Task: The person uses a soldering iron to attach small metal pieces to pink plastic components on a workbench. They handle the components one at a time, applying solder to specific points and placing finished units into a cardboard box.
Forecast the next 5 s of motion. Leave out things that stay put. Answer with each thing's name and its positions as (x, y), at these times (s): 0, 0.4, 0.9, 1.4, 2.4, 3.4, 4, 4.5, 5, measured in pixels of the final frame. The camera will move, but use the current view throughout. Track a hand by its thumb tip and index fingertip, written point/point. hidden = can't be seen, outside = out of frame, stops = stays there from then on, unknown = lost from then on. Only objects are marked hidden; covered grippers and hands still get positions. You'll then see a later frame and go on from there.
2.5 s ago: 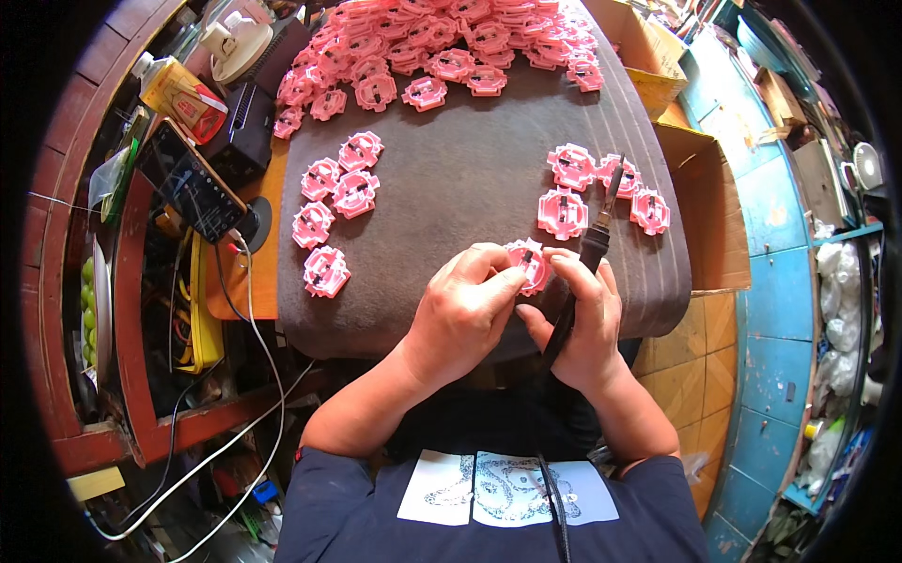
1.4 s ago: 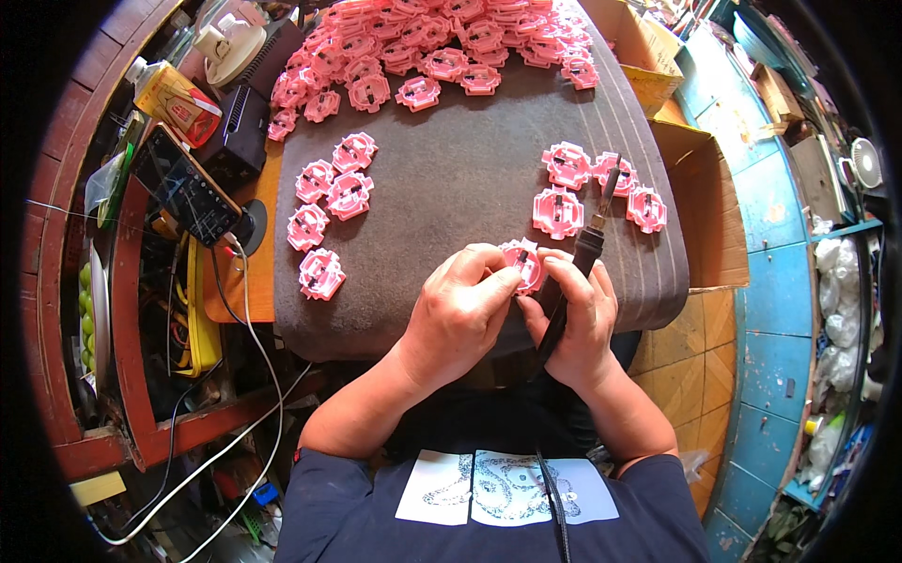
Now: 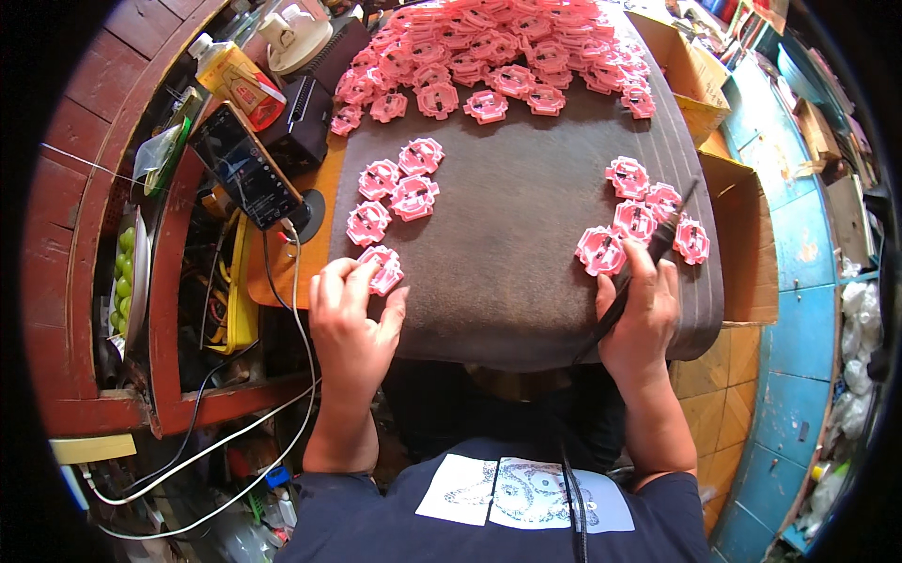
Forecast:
black soldering iron: (658, 245) (608, 270) (619, 272) (618, 261) (632, 310) (594, 369) (629, 327) (607, 258) (599, 253)
pink plastic component: (379, 269) (528, 290) (558, 285) stops
left hand: (400, 290)/(381, 263) (529, 322)/(525, 304) (539, 317)/(540, 294) (554, 311)/(564, 295) (550, 305)/(554, 296) stops
right hand: (605, 283)/(623, 243) (562, 320)/(571, 294) (571, 320)/(581, 290) (573, 309)/(584, 284) (578, 354)/(597, 322) (584, 407)/(592, 376) (604, 361)/(623, 339) (563, 323)/(581, 275) (560, 318)/(575, 268)

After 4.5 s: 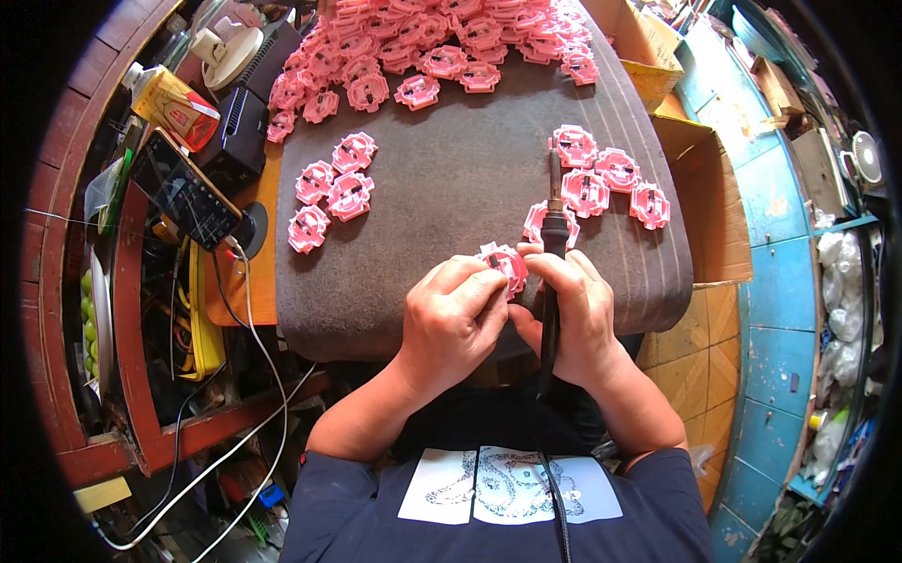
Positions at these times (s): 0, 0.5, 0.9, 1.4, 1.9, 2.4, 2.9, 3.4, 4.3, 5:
black soldering iron: (554, 234) (545, 229) (548, 231) (543, 219) (585, 230) (532, 276) (525, 270) (537, 245) (528, 273) (541, 358)
pink plastic component: (502, 269) (501, 269) (502, 270) (503, 259) (525, 228) stops
pink plastic component: (350, 196) (350, 196) (350, 196) (350, 196) (404, 230) (471, 282) (477, 279) stops
left hand: (503, 295)/(503, 280) (504, 294)/(504, 280) (504, 294)/(504, 280) (454, 268)/(453, 247) (423, 253)/(415, 232) (459, 331)/(483, 278) (475, 320)/(486, 290) (484, 305)/(490, 288) (476, 300)/(485, 286) (479, 300)/(479, 289)
right hand: (517, 306)/(526, 255) (512, 302)/(518, 249) (513, 303)/(519, 251) (512, 284)/(513, 237) (533, 282)/(544, 245) (485, 329)/(497, 304) (492, 324)/(487, 296) (501, 299)/(509, 275) (493, 325)/(494, 301) (531, 409)/(530, 371)

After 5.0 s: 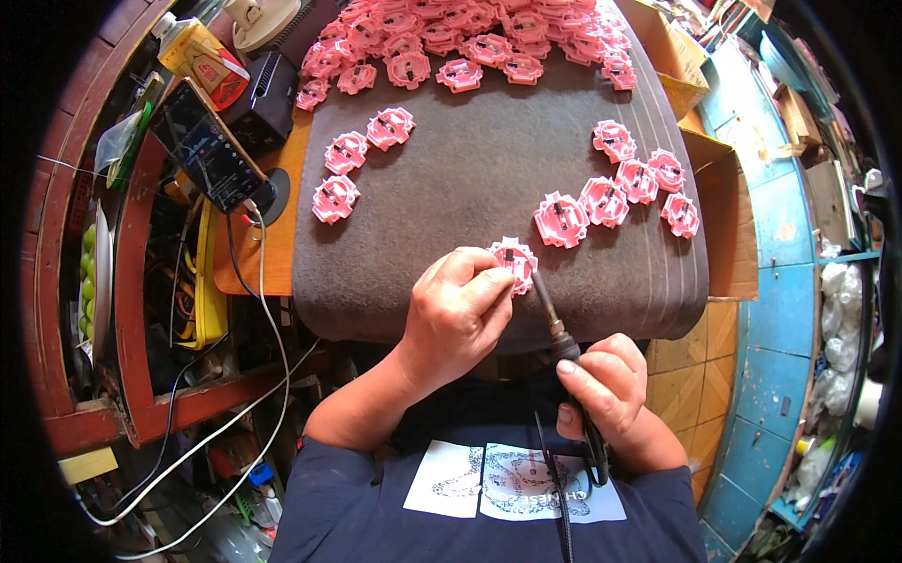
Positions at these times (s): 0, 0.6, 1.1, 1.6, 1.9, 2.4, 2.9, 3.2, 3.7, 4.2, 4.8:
black soldering iron: (567, 350) (555, 356) (577, 340) (597, 259) (573, 226) (559, 221) (560, 220) (559, 220) (584, 195) (594, 188) (585, 240)
pink plastic component: (512, 265) (511, 265) (511, 265) (511, 264) (512, 264) (511, 265) (512, 265) (508, 268) (536, 227) (550, 215) (563, 210)
pink plastic component: (390, 128) (390, 128) (390, 128) (390, 128) (390, 128) (390, 128) (390, 128) (390, 128) (393, 127) (417, 144) (506, 261)
right hand: (551, 402)/(557, 362) (551, 401)/(550, 367) (562, 381)/(572, 354) (553, 313)/(559, 286) (521, 302)/(528, 255) (517, 297)/(518, 251) (516, 297)/(517, 251) (517, 295)/(519, 249) (544, 254)/(545, 208) (555, 245)/(559, 197) (516, 298)/(534, 266)

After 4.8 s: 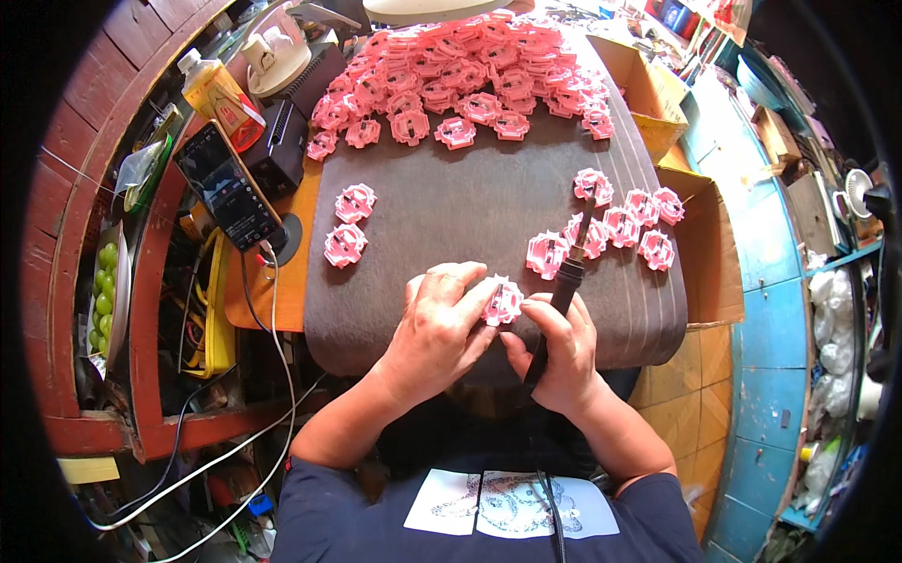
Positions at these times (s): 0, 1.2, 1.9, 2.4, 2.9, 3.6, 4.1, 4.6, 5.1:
black soldering iron: (568, 279) (566, 273) (563, 301) (554, 301) (569, 358) (545, 383) (556, 374) (565, 288) (541, 266)
left hand: (487, 328)/(494, 280) (502, 331)/(513, 316) (502, 329)/(508, 311) stops
right hand: (509, 333)/(523, 303) (520, 327)/(529, 297) (511, 350)/(516, 328) (507, 349)/(514, 324) (540, 419)/(563, 374) (538, 419)/(542, 395) (543, 415)/(554, 387) (534, 338)/(533, 308) (510, 332)/(510, 289)

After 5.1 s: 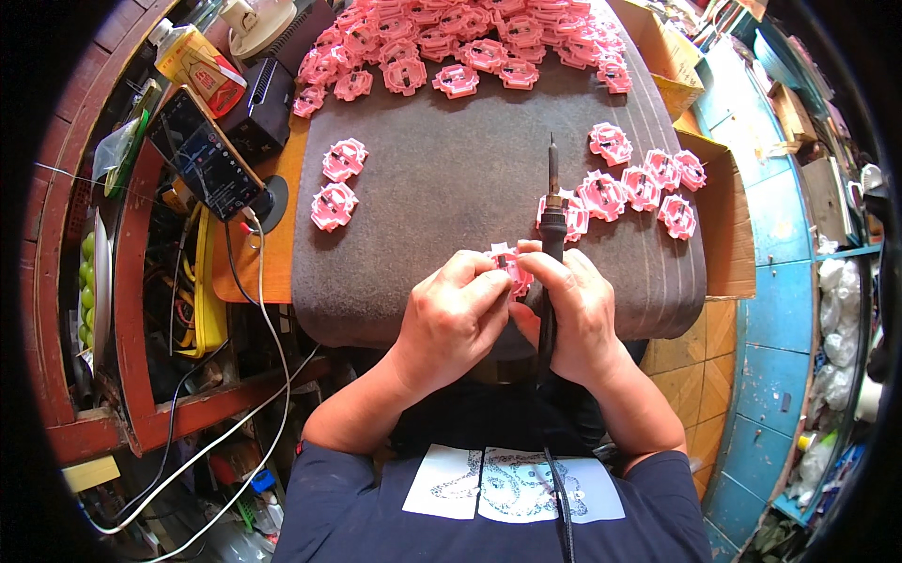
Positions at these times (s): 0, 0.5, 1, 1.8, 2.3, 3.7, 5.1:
black soldering iron: (552, 228) (549, 227) (550, 227) (552, 263) (552, 245) (547, 319) (543, 357)
pink plastic component: (510, 267) (509, 268) (505, 273) (517, 224) stops
pink plastic component: (334, 205) (334, 205) (334, 205) (494, 274) stops
left hand: (506, 297)/(511, 279) (506, 295)/(507, 279) (462, 280)/(464, 262) (490, 311)/(499, 279) (484, 302)/(493, 274) (485, 291)/(488, 280) (487, 297)/(493, 283)
right hand: (516, 301)/(518, 254) (514, 302)/(514, 253) (515, 298)/(514, 253) (506, 323)/(509, 293) (504, 303)/(511, 272) (523, 404)/(545, 337) (543, 390)/(547, 368)

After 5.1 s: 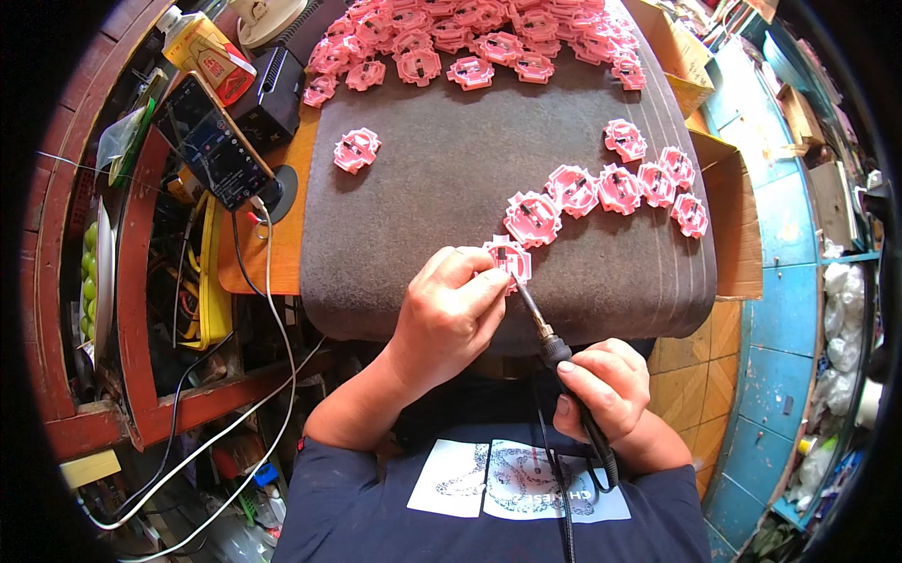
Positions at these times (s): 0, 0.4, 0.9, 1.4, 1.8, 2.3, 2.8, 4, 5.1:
black soldering iron: (557, 353) (604, 290) (570, 231) (571, 231) (570, 232) (643, 266) (661, 279) (571, 247) (560, 265)
pink plastic component: (506, 263) (506, 264) (505, 263) (505, 263) (505, 262) (562, 275) (610, 252) stops
pink plastic component: (357, 149) (357, 149) (357, 149) (357, 149) (357, 149) (357, 149) (357, 149) (508, 269) (513, 263)
left hand: (500, 291)/(507, 278) (498, 292)/(504, 276) (500, 290)/(506, 273) (500, 290)/(507, 273) (501, 290)/(508, 272) (551, 304)/(566, 285) (495, 229)/(498, 207) (489, 313)/(509, 274) (506, 289)/(514, 274)
right hand: (555, 387)/(561, 364) (562, 341)/(577, 316) (523, 297)/(527, 260) (524, 298)/(528, 260) (525, 297)/(527, 261) (573, 314)/(604, 289) (598, 318)/(627, 299) (524, 313)/(527, 274) (519, 319)/(522, 291)

